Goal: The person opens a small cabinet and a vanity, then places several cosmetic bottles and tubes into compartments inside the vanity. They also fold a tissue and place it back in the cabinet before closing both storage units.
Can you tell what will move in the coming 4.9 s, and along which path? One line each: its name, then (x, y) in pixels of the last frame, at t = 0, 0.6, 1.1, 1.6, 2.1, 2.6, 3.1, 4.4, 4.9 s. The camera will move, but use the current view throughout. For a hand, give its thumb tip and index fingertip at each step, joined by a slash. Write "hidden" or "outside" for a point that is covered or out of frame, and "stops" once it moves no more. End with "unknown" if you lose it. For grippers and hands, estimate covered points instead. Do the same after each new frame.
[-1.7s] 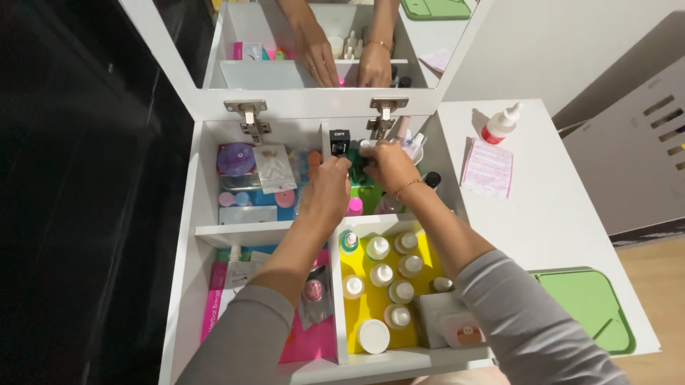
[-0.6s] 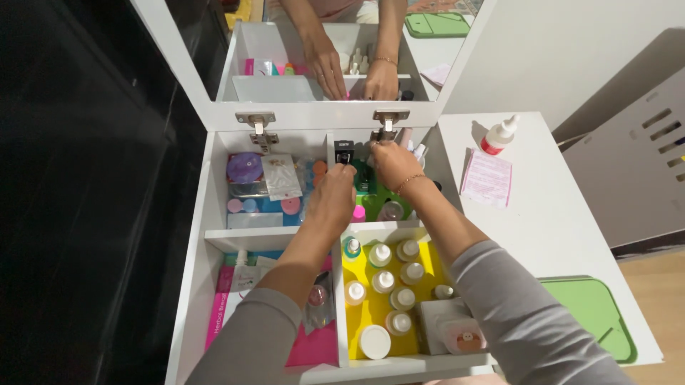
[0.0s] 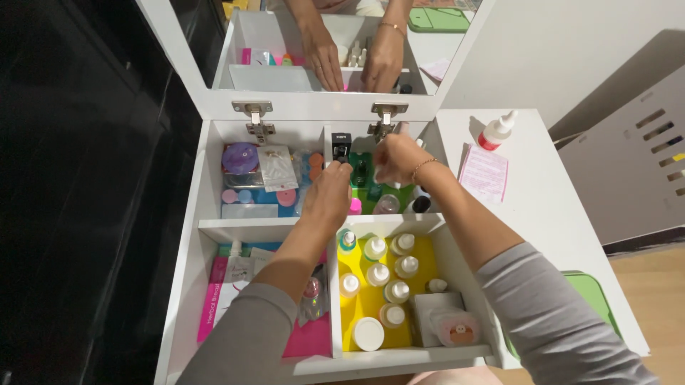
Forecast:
pink and yellow sachet: (484, 173) (484, 173) (484, 173) (484, 173) (484, 173) (484, 173) (464, 171) (315, 251) (295, 308)
small green bottle with white cap: (377, 183) (366, 193) stops
left hand: (346, 184)/(350, 175) (345, 186)/(349, 177) (346, 187)/(349, 181) (344, 188)/(348, 181) (353, 187)/(360, 175) (417, 205)/(424, 188) (415, 201)/(420, 193) (310, 213)/(290, 180) (299, 236)/(294, 214)
right hand: (377, 179)/(371, 164) (369, 187)/(363, 170) (364, 188)/(358, 179) (365, 184)/(360, 177) (380, 183)/(383, 166) (452, 208)/(462, 184) (462, 194)/(458, 186) (327, 211)/(324, 205) (309, 228)/(297, 214)

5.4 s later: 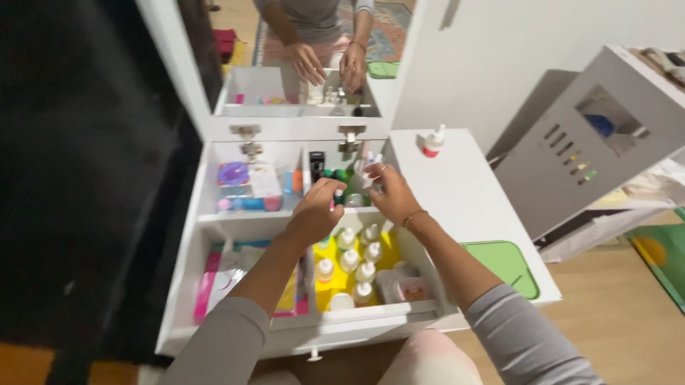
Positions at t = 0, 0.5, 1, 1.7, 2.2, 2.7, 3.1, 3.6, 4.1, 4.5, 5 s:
white dropper bottle with red label: (433, 142) (432, 146) (403, 176) (387, 237) (392, 243) (392, 243) (392, 243) (392, 243) (392, 243) hidden hidden
white mirrored vanity lid: (287, 56) (287, 56) (287, 56) (287, 56) (287, 56) (287, 56) (287, 56) (296, 33) (295, 97) (298, 183) (299, 213)
left hand: (339, 206)/(345, 186) (408, 196)/(416, 177) (378, 190)/(383, 181) (369, 223)/(370, 217) (342, 186)/(347, 172) (309, 41)/(310, 4) outside outside (288, 64)/(283, 14) (293, 221)/(299, 200) (299, 298)/(307, 283)
right hand: (369, 190)/(365, 172) (441, 156)/(437, 126) (414, 164)/(413, 165) (386, 236)/(388, 233) (385, 186)/(383, 178) (365, 50)/outside outside outside (346, 45)/(353, 51) (349, 217)/(351, 214) (344, 290)/(347, 279)

